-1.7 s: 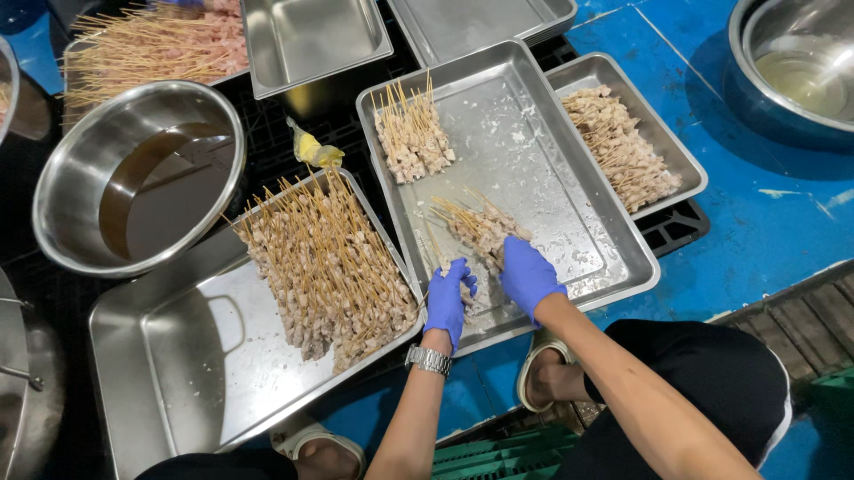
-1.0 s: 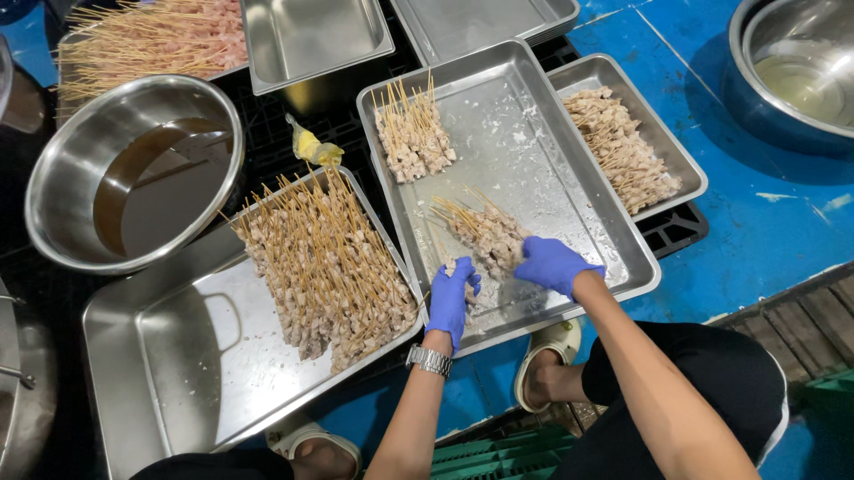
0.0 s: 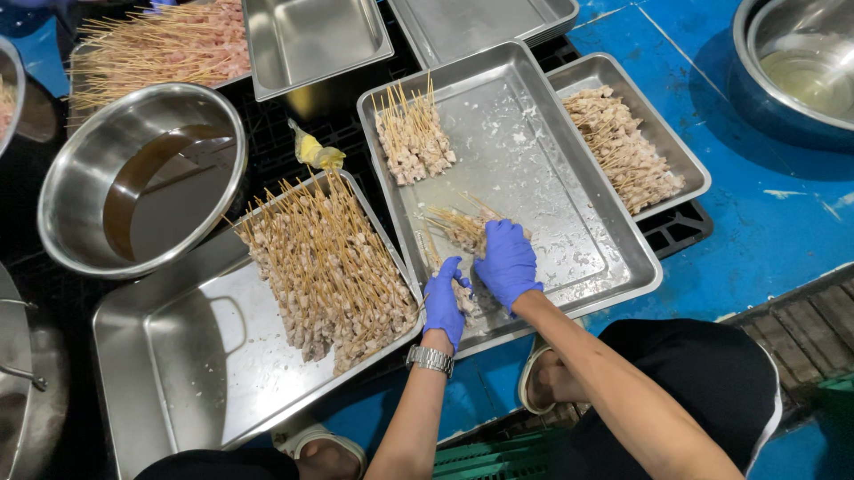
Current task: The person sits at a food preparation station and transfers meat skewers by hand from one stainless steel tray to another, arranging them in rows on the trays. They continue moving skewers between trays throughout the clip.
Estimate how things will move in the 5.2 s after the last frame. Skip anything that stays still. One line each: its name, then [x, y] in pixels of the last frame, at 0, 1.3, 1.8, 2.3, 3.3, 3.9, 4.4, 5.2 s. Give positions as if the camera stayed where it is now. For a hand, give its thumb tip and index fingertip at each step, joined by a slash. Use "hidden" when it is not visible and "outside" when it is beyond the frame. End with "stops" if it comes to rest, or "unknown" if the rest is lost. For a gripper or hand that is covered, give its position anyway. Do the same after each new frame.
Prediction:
small bunch of meat skewers: [452, 280] [481, 263] [470, 257] [472, 249] [463, 247] stops
left hand: [453, 258]/[457, 271] [463, 251]/[472, 247] [459, 244]/[466, 242] [476, 254]/[478, 243] [467, 248]/[472, 241] [463, 246]/[466, 237] [468, 246]/[459, 234] [460, 243]/[463, 231]
right hand: [477, 259]/[490, 233] [483, 237]/[474, 223] [468, 241]/[462, 231] [484, 248]/[478, 230] [476, 241]/[477, 230] stops

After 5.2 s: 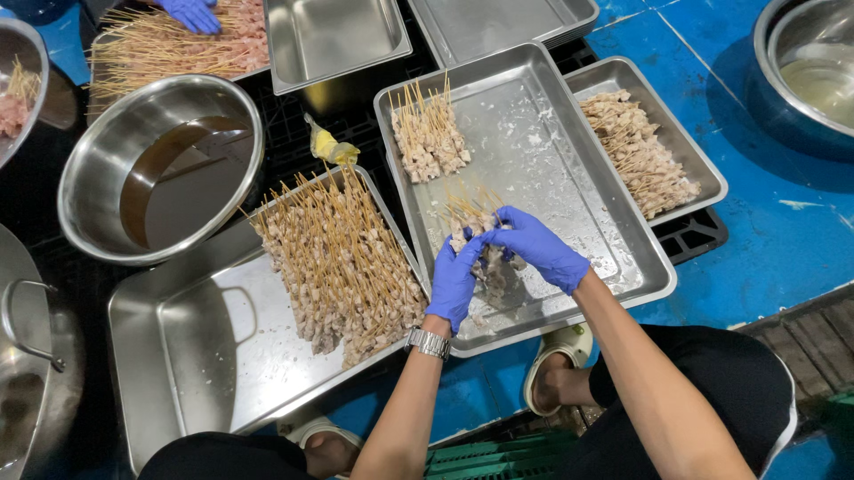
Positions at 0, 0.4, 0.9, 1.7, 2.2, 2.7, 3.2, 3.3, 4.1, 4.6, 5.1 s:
small bunch of meat skewers: [478, 245] [473, 244] [470, 250] [489, 251] [472, 240] [473, 245] [492, 259] [498, 258] [494, 271] [484, 258] [487, 254]
left hand: [476, 242]/[478, 230] [464, 235]/[471, 229] [463, 231]/[471, 224] [464, 233]/[491, 235] [450, 215]/[474, 214] [456, 214]/[475, 209] [496, 240]/[509, 246] [513, 255]/[525, 253] [518, 300]/[491, 256] [492, 258]/[497, 252] [500, 252]/[500, 244]
right hand: [488, 237]/[487, 231] [493, 237]/[488, 239] [484, 267]/[477, 248] [484, 225]/[490, 209] [480, 233]/[484, 196] [487, 214]/[479, 197] [480, 212]/[476, 207] [485, 212]/[474, 216] [481, 237]/[484, 233] [503, 209]/[501, 201] [513, 202]/[509, 196]

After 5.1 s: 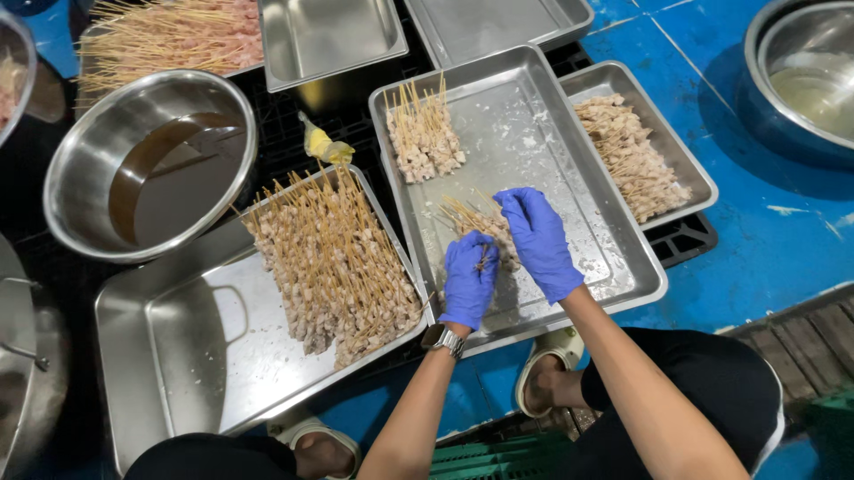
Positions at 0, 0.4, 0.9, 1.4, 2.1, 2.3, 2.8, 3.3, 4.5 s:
small bunch of meat skewers: [480, 256] [381, 240] [194, 279] [222, 269] hidden hidden hidden hidden hidden
left hand: [493, 254]/[493, 245] [363, 206]/[396, 226] [168, 250]/[189, 263] [192, 243]/[206, 249] [311, 327]/[306, 336] [311, 325]/[304, 324] [318, 333]/[310, 324] [308, 373]/[295, 355] [283, 327]/[269, 308]
right hand: [508, 204]/[503, 198] [515, 189]/[506, 187] [467, 207]/[464, 205] [440, 210]/[442, 208] [416, 226]/[414, 220] [411, 233]/[409, 225] [406, 247]/[403, 231] [408, 247]/[405, 230] [425, 239]/[426, 222]

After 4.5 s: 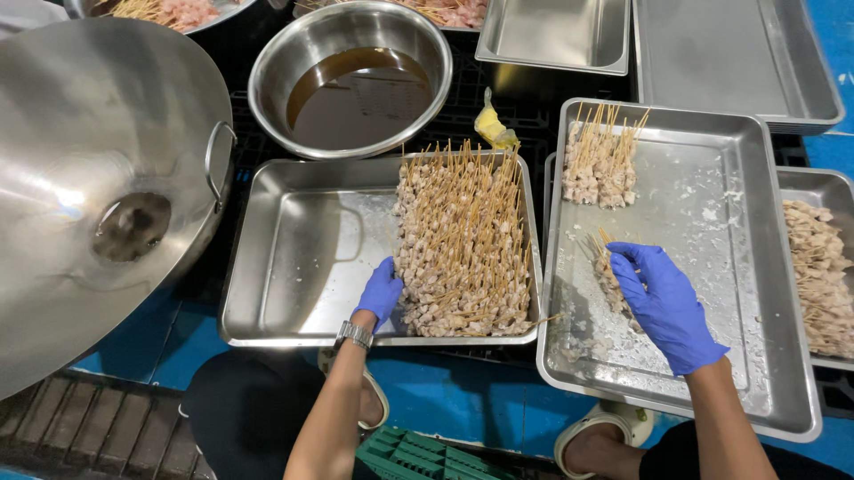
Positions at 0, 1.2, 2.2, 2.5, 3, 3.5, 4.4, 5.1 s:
large bunch of meat skewers: [614, 283] [614, 283] [614, 283] [614, 283] [614, 283] [615, 286] [643, 278] [642, 275]
left hand: [403, 273]/[397, 250] [405, 249]/[402, 228] [415, 240]/[410, 225] [398, 239]/[397, 238] [418, 244]/[402, 231] [407, 205]/[401, 182] [646, 258]/[642, 258] [653, 261]/[649, 243]
right hand: [614, 265]/[615, 248] [606, 270]/[606, 255] [629, 264]/[633, 252] [662, 269]/[675, 268] [621, 298]/[676, 266] [605, 306]/[638, 291] [669, 300]/[670, 281] [664, 304]/[667, 295]

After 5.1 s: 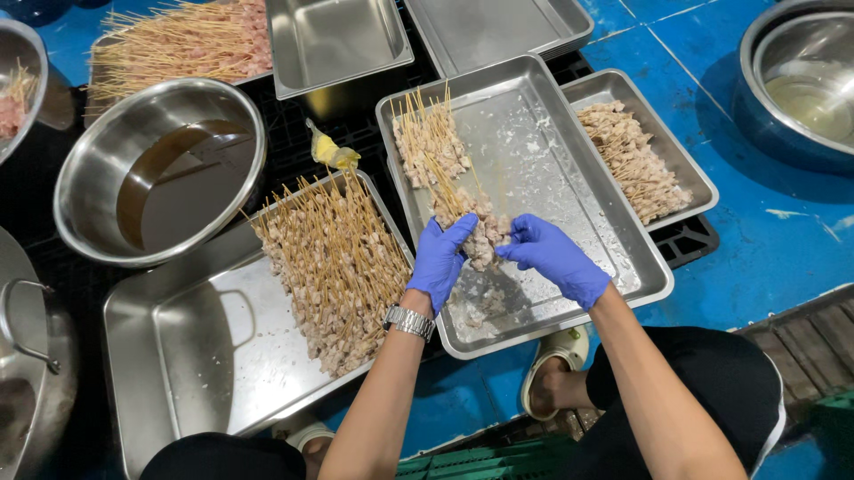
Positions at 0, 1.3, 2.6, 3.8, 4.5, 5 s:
large bunch of meat skewers: [476, 232] [464, 230] [384, 268] [307, 258] [305, 260] [311, 266]
left hand: [470, 218]/[466, 203] [456, 218]/[451, 203] [412, 285]/[394, 250] [377, 286]/[367, 249] [367, 282]/[353, 246] [338, 263]/[347, 239]
right hand: [501, 248]/[505, 238] [499, 238]/[497, 234] [424, 259]/[421, 259] [380, 254]/[385, 251] [381, 249]/[379, 243] [401, 219]/[384, 216]

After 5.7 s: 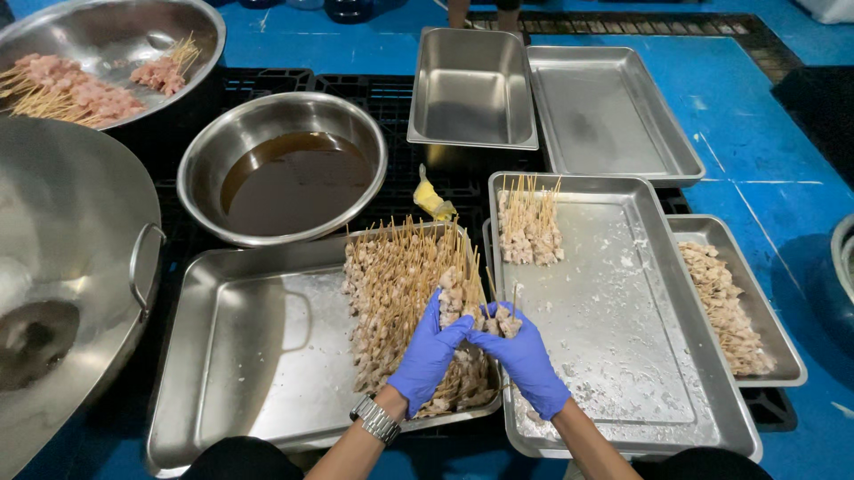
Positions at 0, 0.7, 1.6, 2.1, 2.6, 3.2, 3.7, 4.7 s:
left hand: [466, 321]/[448, 288] [479, 337]/[469, 302] [479, 335]/[477, 310] [465, 320]/[462, 304] [476, 342]/[454, 302] [448, 308]/[452, 296] [466, 323]/[455, 295] [476, 337]/[453, 304]
right hand: [474, 332]/[479, 311] [493, 315]/[494, 301] [496, 312]/[495, 309] [486, 318]/[485, 316] [493, 321]/[491, 313] [471, 338]/[477, 318] [468, 341]/[478, 320] [492, 316]/[493, 308]

